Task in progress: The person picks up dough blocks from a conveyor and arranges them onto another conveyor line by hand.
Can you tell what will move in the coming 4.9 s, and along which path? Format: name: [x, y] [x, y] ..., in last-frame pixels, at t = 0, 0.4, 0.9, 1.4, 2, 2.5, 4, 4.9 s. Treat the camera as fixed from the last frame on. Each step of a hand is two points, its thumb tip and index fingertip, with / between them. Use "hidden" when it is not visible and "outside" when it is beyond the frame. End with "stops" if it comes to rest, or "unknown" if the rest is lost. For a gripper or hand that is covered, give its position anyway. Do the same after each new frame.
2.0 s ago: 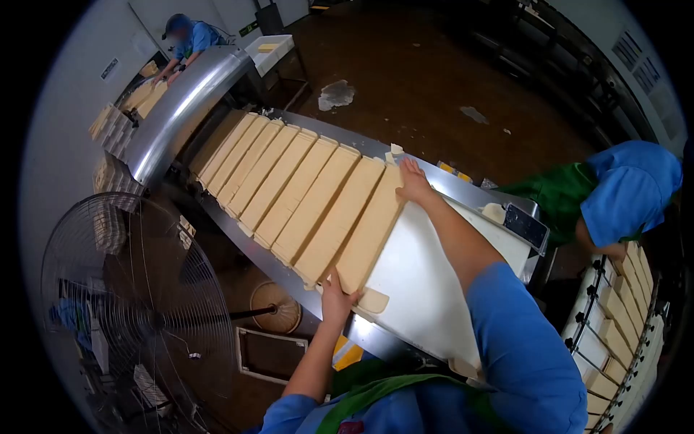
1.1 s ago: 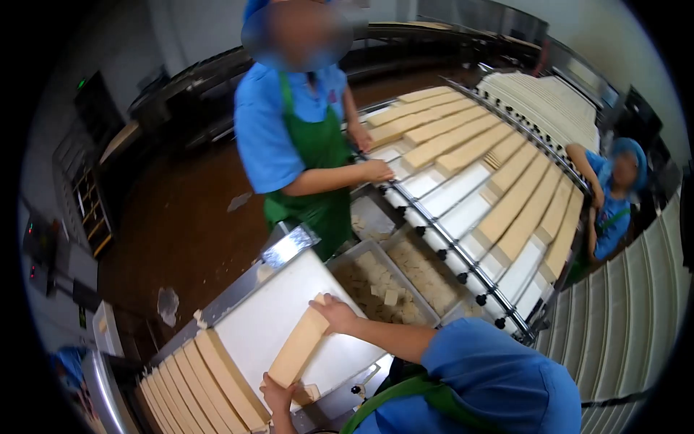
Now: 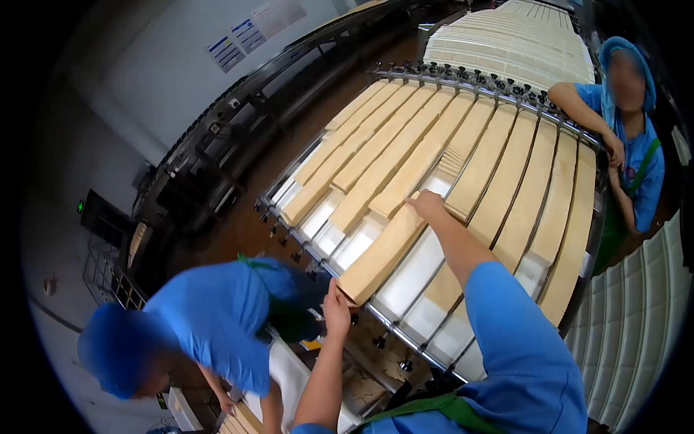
long pale dough block: [383, 253] [410, 209] [414, 207] [393, 230] [393, 230] [393, 230] [393, 230] hidden
long pale dough block: outside outside outside outside outside [265, 431] [394, 413] [545, 280]
small dough scrap: hidden hidden hidden hidden hidden outside outside [425, 385]
left hand: [339, 294]/[331, 277] [373, 270]/[361, 250] [368, 282]/[353, 261] [325, 396]/[314, 388] outside outside outside/[338, 433] [421, 397]/[402, 380]
right hand: [402, 201]/[424, 197] [432, 179]/[445, 168] [431, 182]/[448, 162] [383, 263]/[383, 239] [337, 360]/[328, 352] [249, 419]/[236, 411] [437, 399]/[430, 362] [484, 347]/[492, 318]

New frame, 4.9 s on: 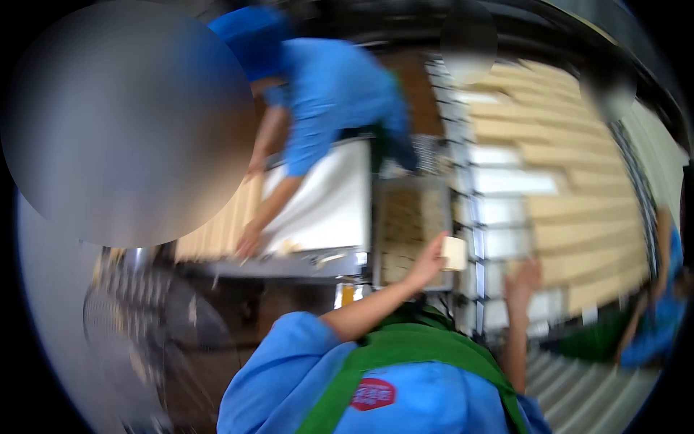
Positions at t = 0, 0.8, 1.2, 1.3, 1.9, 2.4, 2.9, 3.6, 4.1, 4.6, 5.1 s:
long pale dough block: [231, 222] [231, 222] [231, 222] [243, 214] [247, 211] [285, 204] [314, 206] [456, 164] [512, 173] [532, 176] [568, 201]
left hand: [444, 258]/[444, 231] [275, 270]/[272, 267] [243, 252]/[230, 254] [243, 246]/[228, 248] [248, 245]/[230, 240] [265, 243]/[257, 227] [291, 233]/[279, 214] [408, 177]/[398, 146] [466, 167]/[472, 148] [455, 174]/[448, 153] [348, 279]/[352, 273]
right hand: [505, 276]/[529, 258] [447, 227]/[453, 228] [406, 227]/[407, 222] [364, 223]/[364, 218] [247, 187]/[242, 174] [298, 173]/[301, 159] [342, 208]/[349, 174] [491, 173]/[516, 150] [544, 168]/[555, 179] [554, 172]/[571, 172] [447, 226]/[457, 213]

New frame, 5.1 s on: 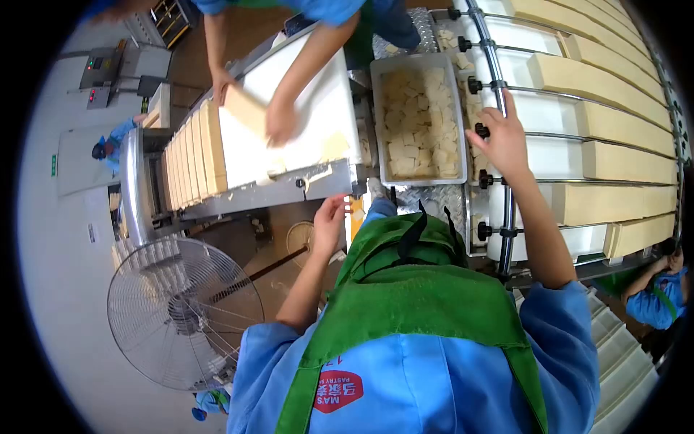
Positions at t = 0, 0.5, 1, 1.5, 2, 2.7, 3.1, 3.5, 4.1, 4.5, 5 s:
long pale dough block: [214, 146] [214, 146] [214, 146] [214, 146] [214, 146] [232, 136] [235, 131] [245, 131] [287, 125] [337, 125] [517, 261]
left hand: [344, 205]/[348, 195] [346, 265]/[346, 257] [347, 308]/[345, 304] [344, 285]/[341, 277] [328, 265]/[325, 257] [231, 182]/[212, 190] [226, 169]/[208, 175] [233, 169]/[214, 167] [258, 166]/[240, 147] [293, 175]/[268, 135] [441, 276]/[455, 242]
right hand: [472, 132]/[485, 114] [474, 130]/[485, 128] [474, 130]/[486, 125] [480, 125]/[490, 126] [482, 128]/[491, 126] [300, 111]/[290, 96] [218, 107]/[211, 92] [223, 97]/[223, 84] [301, 113]/[297, 73] [380, 131]/[391, 83] [572, 246]/[589, 246]

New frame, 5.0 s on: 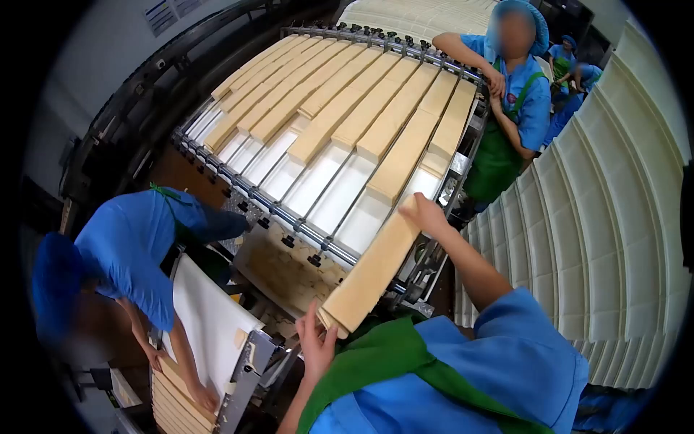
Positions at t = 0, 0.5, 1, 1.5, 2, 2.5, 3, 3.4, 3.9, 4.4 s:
long pale dough block: [374, 267] [407, 215] [412, 207] [412, 193] stops
long pale dough block: [179, 404] [179, 404] [179, 404] [179, 404] [179, 404] [186, 379] [189, 379] [205, 344] [212, 335] [262, 245]
small dough scrap: [331, 323] [376, 273] [384, 265] [281, 272] hidden hidden hidden hidden hidden hidden
left hand: [333, 324]/[314, 302] [374, 278]/[356, 251] [378, 272]/[361, 243] [283, 296]/[263, 286] [228, 408]/[224, 410] [210, 403]/[204, 416] [207, 402]/[197, 411] [214, 394]/[197, 389] [222, 373]/[200, 366] [229, 294]/[207, 279]
right hand: [398, 214]/[414, 196] [423, 165]/[438, 155] [419, 173]/[438, 154] [283, 266]/[272, 247] [287, 256]/[281, 248] [198, 341]/[190, 338] [161, 361]/[151, 355] [184, 301]/[185, 298] [215, 317]/[192, 296] [283, 213]/[280, 178]

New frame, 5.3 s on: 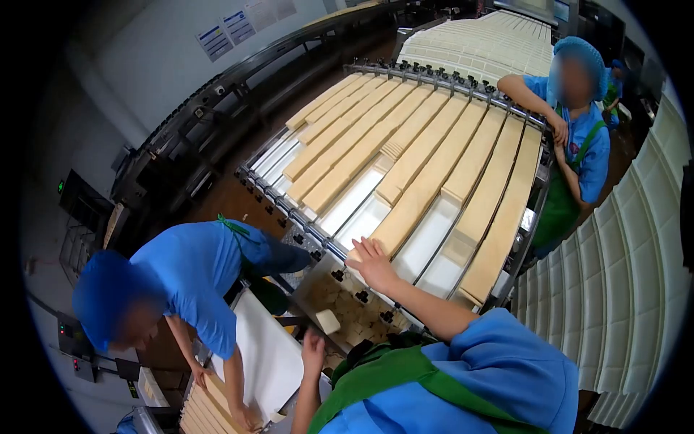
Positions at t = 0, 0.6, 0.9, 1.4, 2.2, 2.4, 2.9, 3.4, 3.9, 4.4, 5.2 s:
long pale dough block: [213, 410] [213, 410] [213, 410] [213, 410] [235, 402] [236, 398] [246, 396] [276, 368] [277, 366] [345, 323] [423, 238]
left hand: [323, 342]/[313, 331] [320, 383]/[318, 388] [317, 383]/[316, 388] [320, 384]/[319, 389] [251, 432]/outside [249, 429]/outside [248, 427]/[233, 433] [254, 417]/[236, 411] [263, 406]/[239, 399] [309, 381]/[278, 363] [392, 295]/[378, 273]
right hand: [358, 269]/[349, 257] [355, 275]/[347, 267] [356, 275]/[349, 267] [361, 267]/[353, 262] [297, 340]/[290, 338] [259, 358]/[253, 357] [206, 378]/[192, 371] [237, 339]/[237, 336] [267, 360]/[248, 337] [361, 316]/[352, 276] [449, 196]/[463, 182]

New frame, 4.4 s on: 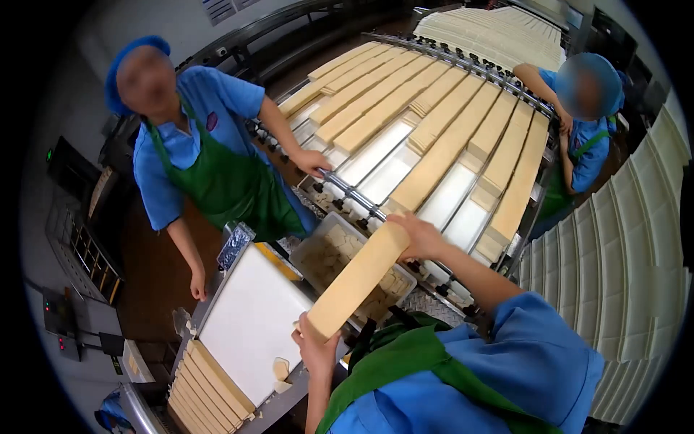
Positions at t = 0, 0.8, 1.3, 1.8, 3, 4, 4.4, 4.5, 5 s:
long pale dough block: [358, 279] [434, 201] [453, 182] hidden hidden [470, 187] stops
long pale dough block: [220, 379] [220, 379] [220, 379] [220, 379] [231, 354] [302, 231] [348, 170] [359, 160] [384, 138]
small dough scrap: hidden [426, 234] [361, 279] hidden hidden hidden hidden hidden hidden
left hand: [335, 334]/[302, 315] [421, 242]/[407, 220] [336, 296]/[326, 290] [266, 396]/[260, 399] [256, 387]/[237, 390] [286, 279]/[254, 263] [316, 188]/[302, 175] [325, 180]/[314, 165] [358, 170]/[347, 153]
right hand: [395, 259]/[388, 218] [469, 158]/[481, 148] [424, 209]/[432, 183] [359, 262]/[349, 251] [216, 327]/[205, 314] [336, 216]/[327, 176] [371, 140]/[384, 132] [379, 130]/[394, 128] [407, 110]/[417, 111]

